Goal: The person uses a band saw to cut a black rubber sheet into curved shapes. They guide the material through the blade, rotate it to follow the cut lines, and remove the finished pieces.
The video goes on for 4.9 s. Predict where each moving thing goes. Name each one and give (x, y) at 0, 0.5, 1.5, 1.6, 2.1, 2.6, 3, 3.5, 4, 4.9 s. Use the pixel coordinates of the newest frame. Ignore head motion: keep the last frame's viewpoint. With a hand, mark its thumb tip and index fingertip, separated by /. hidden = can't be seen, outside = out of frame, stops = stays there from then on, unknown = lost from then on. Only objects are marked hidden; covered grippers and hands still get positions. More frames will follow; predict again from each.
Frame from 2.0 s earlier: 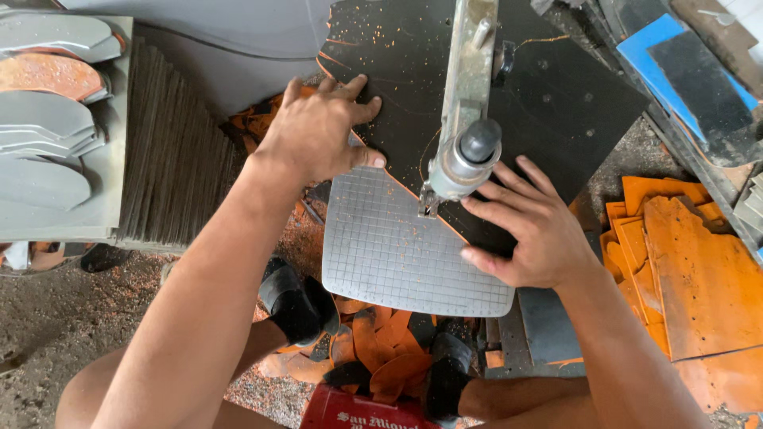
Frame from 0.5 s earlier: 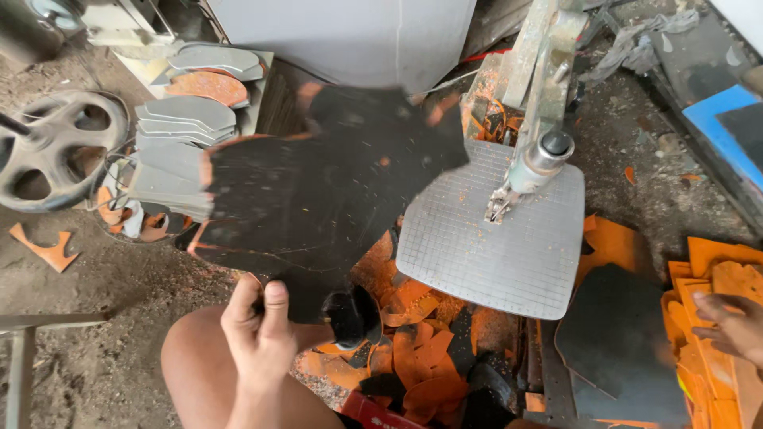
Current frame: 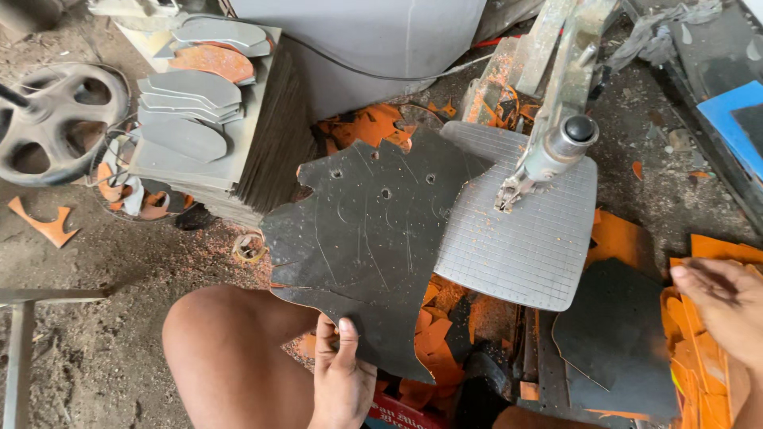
large black rubber sheet: (364, 244) (384, 259) (439, 236) (440, 230) (444, 217) (442, 217) (440, 232) (446, 236) (449, 238) (458, 235)
left hand: (345, 321)/(349, 301) (395, 350)/(373, 315) (436, 309)/(428, 224) (427, 299)/(429, 220) (406, 281)/(431, 211) (410, 282)/(431, 210) (444, 304)/(431, 229) (459, 301)/(435, 234) (469, 297)/(438, 236) (473, 289)/(446, 234)
right hand: (671, 257)/(679, 255) (605, 300)/(621, 266) (495, 362)/(502, 308) (483, 359)/(494, 308) (449, 352)/(473, 307) (452, 351)/(475, 307) (507, 358)/(512, 308) (534, 344)/(539, 299) (550, 330)/(553, 290) (567, 317)/(569, 284)

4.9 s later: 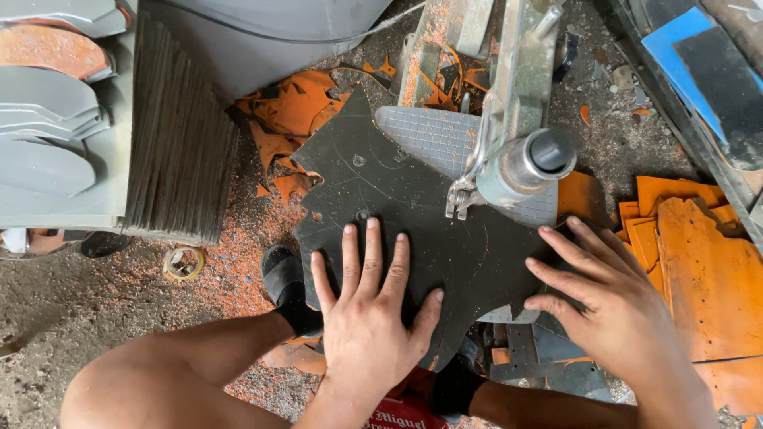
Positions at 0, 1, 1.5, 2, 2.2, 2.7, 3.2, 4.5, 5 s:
large black rubber sheet: (411, 232) (472, 263) (489, 248) (488, 247) (487, 247) (489, 241) (488, 235) (479, 179) (479, 165)
left hand: (435, 294)/(397, 237) (411, 283)/(363, 218) (438, 308)/(393, 235) (424, 305)/(394, 230) (423, 302)/(393, 227) (424, 293)/(397, 218) (423, 280)/(399, 207) (434, 255)/(401, 196) (441, 254)/(400, 195)
right hand: (534, 303)/(533, 268) (504, 267)/(527, 226) (491, 276)/(507, 237) (478, 298)/(491, 259) (479, 297)/(491, 259) (481, 288)/(494, 251) (482, 277)/(497, 243) (510, 234)/(517, 210) (521, 222)/(529, 202)

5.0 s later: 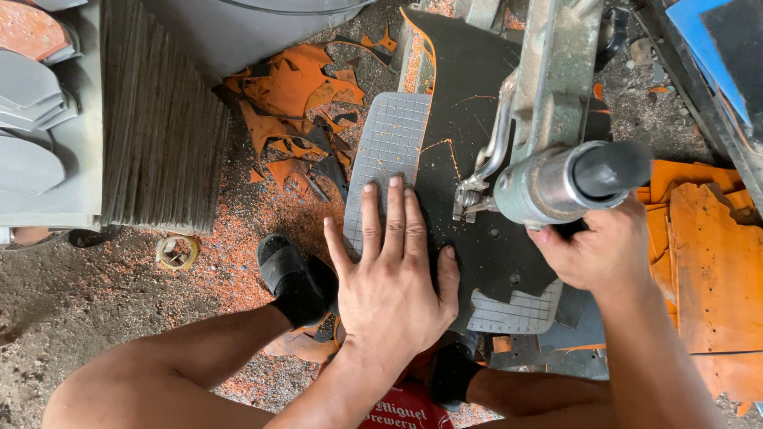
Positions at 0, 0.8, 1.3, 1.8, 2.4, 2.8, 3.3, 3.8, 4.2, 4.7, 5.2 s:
large black rubber sheet: (489, 155) (488, 157) (477, 141) (476, 130) (478, 115) (475, 102) (461, 85) (438, 78) (422, 75) (397, 74) (378, 76)
left hand: (445, 252)/(402, 188) (393, 298)/(389, 258) (397, 292)/(399, 256) (409, 283)/(404, 247) (412, 267)/(406, 228) (417, 257)/(408, 219) (425, 255)/(411, 218) (438, 252)/(415, 219) (442, 249)/(415, 217) (436, 257)/(417, 214) (412, 247)/(413, 214)
right hand: (531, 217)/(541, 195) (493, 298)/(516, 244) (496, 280)/(518, 231) (498, 258)/(521, 210) (500, 242)/(523, 192) (504, 231)/(526, 197) (520, 206)/(526, 182) (540, 170)/(555, 163) (536, 147)/(552, 138) (544, 128)/(559, 117) (540, 112)/(556, 100)

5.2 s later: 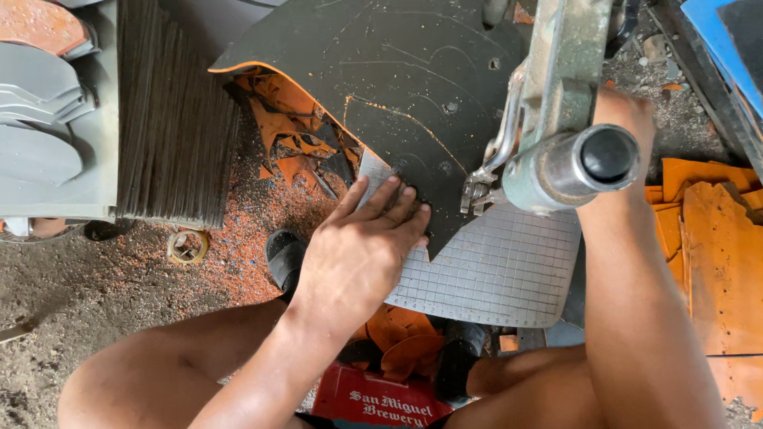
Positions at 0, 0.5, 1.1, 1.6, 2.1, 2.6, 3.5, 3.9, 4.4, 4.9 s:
large black rubber sheet: (387, 72) (366, 79) (346, 76) (320, 122) (310, 132) (307, 128) (305, 124) (302, 125) (308, 132) (351, 78)
curved black rubber piece: hidden hidden hidden (400, 201) (405, 206) (400, 203) (398, 186) (397, 181) (404, 167) (400, 279)
left hand: (419, 241)/(420, 209) (430, 229)/(410, 211) (426, 230)/(445, 165) (449, 244)/(431, 151) (456, 235)/(426, 153) (450, 232)/(426, 164) (436, 192)/(432, 146) (435, 183)/(431, 138) (424, 172)/(422, 103) (422, 121)/(437, 93)
right hand: (549, 108)/(566, 96) (506, 115)/(517, 100) (497, 116)/(506, 99) (472, 262)/(489, 226) (496, 236)/(487, 217) (496, 228)/(500, 208) (501, 203)/(514, 186) (506, 197)/(515, 180) (479, 244)/(492, 246) (400, 407)/(411, 330)

